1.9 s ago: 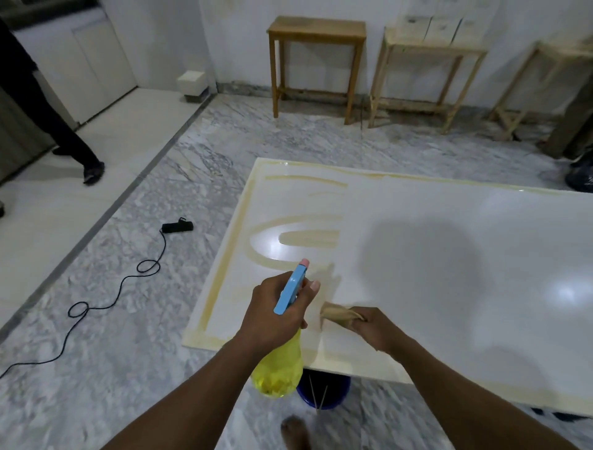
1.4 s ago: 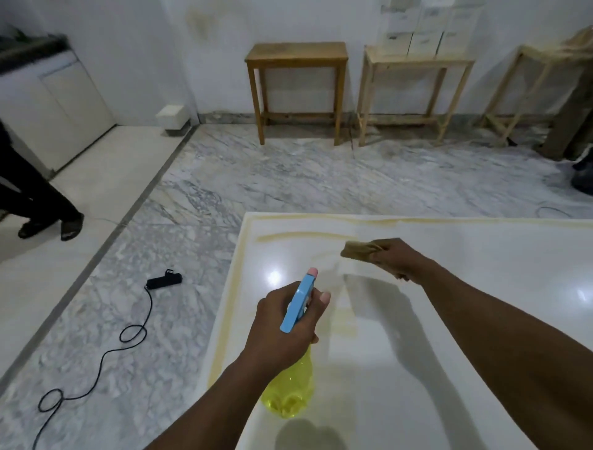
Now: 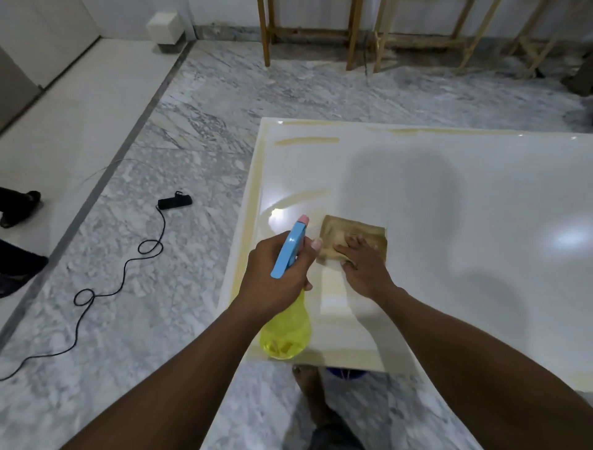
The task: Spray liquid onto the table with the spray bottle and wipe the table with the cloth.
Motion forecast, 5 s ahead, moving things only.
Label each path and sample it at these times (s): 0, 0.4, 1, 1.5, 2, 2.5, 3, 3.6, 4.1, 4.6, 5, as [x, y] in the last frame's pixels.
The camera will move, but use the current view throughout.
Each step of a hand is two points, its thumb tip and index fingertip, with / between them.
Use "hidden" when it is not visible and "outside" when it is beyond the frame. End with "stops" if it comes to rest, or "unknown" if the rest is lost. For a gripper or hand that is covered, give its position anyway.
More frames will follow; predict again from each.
yellow spray bottle with blue trigger head: [287, 323] [268, 445] [272, 258] [282, 187] [273, 203] [228, 341] outside [227, 230] [238, 202] [224, 222] [162, 352]
folded brown cloth: [353, 240] [348, 311] [346, 198] [332, 131] [330, 154] [317, 245] [307, 309] [318, 159] [297, 137] [292, 177] [287, 245]
left hand: [321, 239]/[312, 256] [312, 331]/[302, 337] [301, 181]/[296, 200] [296, 137]/[294, 155] [290, 151]/[289, 162] [253, 252]/[252, 267] [221, 332]/[217, 353] [256, 160]/[255, 174] [259, 153]/[259, 167] [248, 162]/[247, 175] [194, 254]/[193, 262]
right hand: [344, 261]/[335, 245] [339, 331]/[328, 320] [343, 188]/[341, 188] [325, 140]/[320, 135] [324, 167]/[317, 157] [309, 268]/[300, 253] [301, 326]/[296, 322] [320, 152]/[316, 154] [293, 150]/[283, 141] [286, 194]/[274, 183] [283, 267]/[267, 249]

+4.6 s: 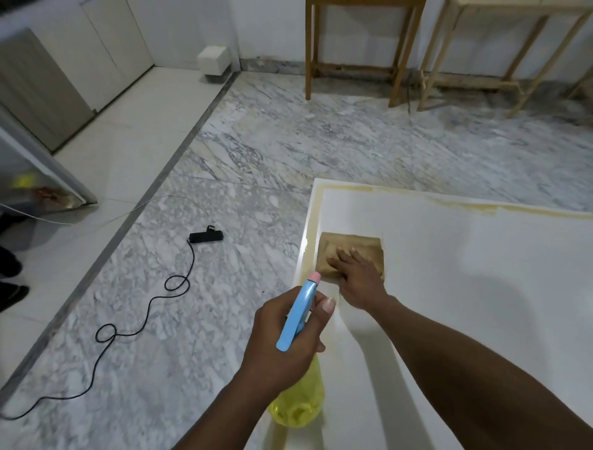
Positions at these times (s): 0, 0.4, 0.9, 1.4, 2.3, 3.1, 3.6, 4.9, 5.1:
yellow spray bottle with blue trigger head: [299, 389] outside outside outside [207, 323] [206, 273] [229, 198] [223, 269] [205, 309]
folded brown cloth: [350, 256] [347, 354] outside [384, 412] [352, 300] [333, 289] [319, 189] [319, 280] [311, 329]
left hand: [331, 297]/[327, 311] outside outside outside [293, 315]/[264, 309] [278, 246]/[250, 245] [277, 175]/[265, 183] [279, 248]/[264, 251] [268, 288]/[253, 290]
right hand: [342, 277]/[328, 260] [341, 384]/[321, 354] outside [403, 403]/[368, 391] [370, 291]/[363, 282] [343, 267]/[345, 273] [321, 175]/[327, 176] [295, 274]/[312, 254] [284, 320]/[304, 297]

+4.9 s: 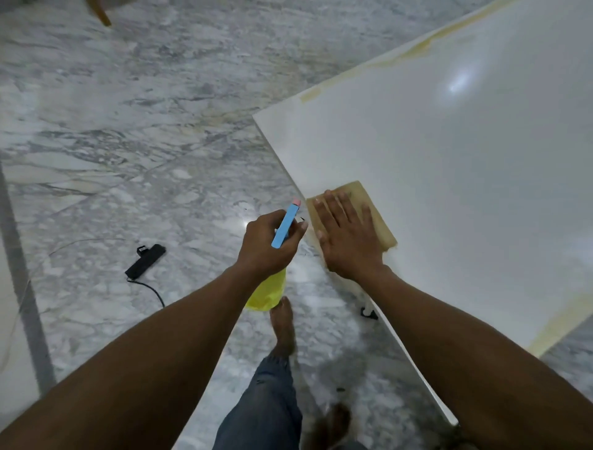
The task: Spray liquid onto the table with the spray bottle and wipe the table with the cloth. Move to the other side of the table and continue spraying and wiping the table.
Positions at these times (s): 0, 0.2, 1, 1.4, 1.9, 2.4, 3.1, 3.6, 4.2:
yellow spray bottle with blue trigger head: [268, 286] [292, 336] outside outside [320, 364] [296, 367] [245, 270] [204, 237] [242, 277]
folded brown cloth: [352, 219] [382, 265] [469, 406] outside [447, 312] [397, 269] [326, 170] [276, 127] [315, 185]
left hand: [306, 220]/[293, 235] [334, 266]/[321, 279] [419, 397]/[391, 408] [432, 387]/[404, 394] [382, 285]/[360, 298] [362, 292]/[335, 304] [289, 196]/[271, 211] [240, 179]/[231, 190] [282, 218]/[272, 227]
right hand: [325, 232]/[325, 200] [351, 278]/[353, 245] [461, 439]/[432, 400] outside/[556, 442] [501, 269]/[442, 275] [433, 219]/[381, 240] [315, 138]/[312, 141] [271, 151]/[252, 124] [300, 203]/[293, 172]

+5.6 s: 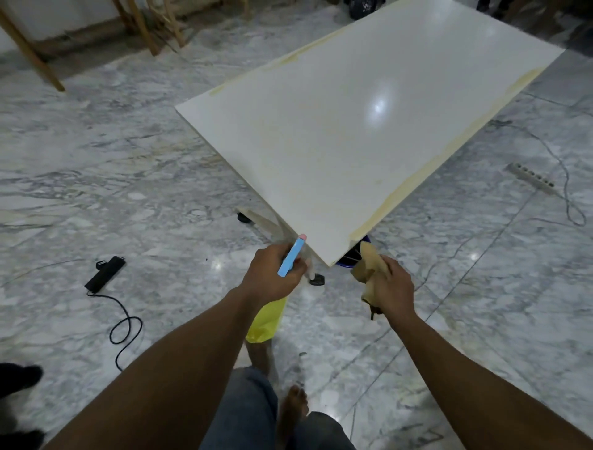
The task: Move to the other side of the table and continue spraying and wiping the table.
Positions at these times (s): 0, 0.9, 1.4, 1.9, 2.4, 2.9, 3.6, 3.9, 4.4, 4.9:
yellow spray bottle with blue trigger head: [268, 315] [263, 265] [326, 273] [419, 311] [498, 272] [487, 217] [472, 248] [469, 239] [503, 218] [555, 183]
folded brown cloth: [370, 276] [323, 211] [328, 197] [373, 228] [423, 217] [407, 187] [336, 235] [341, 230] [385, 192] [434, 152]
left hand: [305, 260]/[291, 268] [274, 210]/[267, 219] [304, 208]/[302, 229] [379, 254]/[378, 268] [449, 227]/[451, 239] [432, 188]/[446, 194] [416, 243]/[429, 252] [415, 230]/[428, 240] [454, 203]/[463, 216] [509, 164]/[520, 172]
right hand: [381, 273]/[376, 255] [325, 194]/[310, 205] [315, 168]/[301, 198] [355, 197]/[347, 239] [406, 204]/[411, 234] [394, 175]/[397, 197] [349, 259]/[321, 264] [354, 247]/[328, 256] [396, 209]/[374, 215] [442, 167]/[424, 169]

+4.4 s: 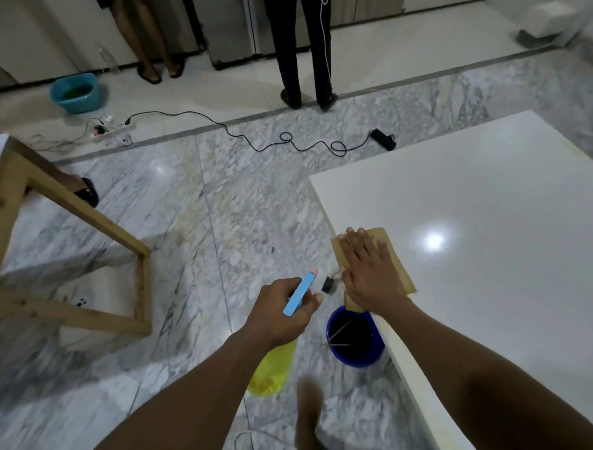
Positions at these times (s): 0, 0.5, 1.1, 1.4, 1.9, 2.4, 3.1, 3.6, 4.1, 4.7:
yellow spray bottle with blue trigger head: [274, 361] outside outside outside outside hidden hidden hidden hidden hidden
folded brown cloth: [373, 266] [438, 395] outside outside outside outside hidden hidden hidden hidden
left hand: [320, 294]/[301, 306] outside outside outside outside unknown
right hand: [347, 267]/[347, 239] [403, 391]/[403, 349] outside outside outside outside unknown

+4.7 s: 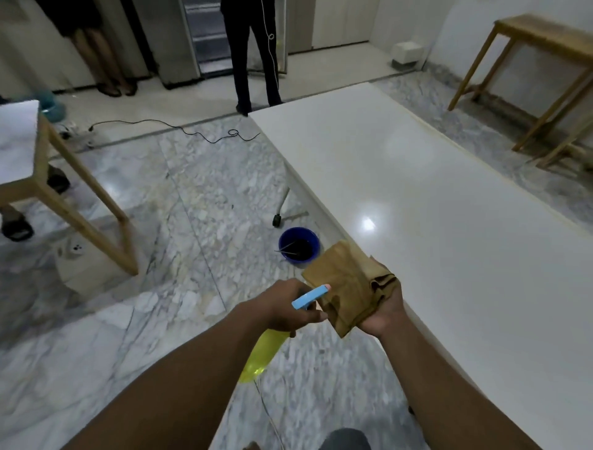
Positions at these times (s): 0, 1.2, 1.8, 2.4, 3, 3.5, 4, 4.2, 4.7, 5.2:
yellow spray bottle with blue trigger head: [265, 347] [216, 150] [219, 154] [249, 168] [287, 214] [289, 262] [325, 331] [353, 356] [443, 420] outside
folded brown cloth: [350, 286] [253, 101] [261, 121] [290, 154] [333, 201] [371, 247] [417, 304] [439, 327] [509, 399] outside
left hand: [326, 314]/[311, 312] [237, 128]/[230, 133] [242, 139]/[236, 139] [272, 146]/[268, 152] [310, 186]/[303, 192] [321, 231]/[314, 234] [367, 295]/[353, 300] [394, 316]/[380, 322] [483, 376]/[469, 379] [562, 427]/[546, 427]
right hand: [368, 258]/[338, 263] [253, 104]/[255, 96] [262, 132]/[251, 119] [284, 168]/[277, 150] [329, 218]/[317, 199] [372, 261]/[354, 244] [417, 322]/[397, 299] [437, 345]/[416, 320] [504, 426]/[481, 394] outside

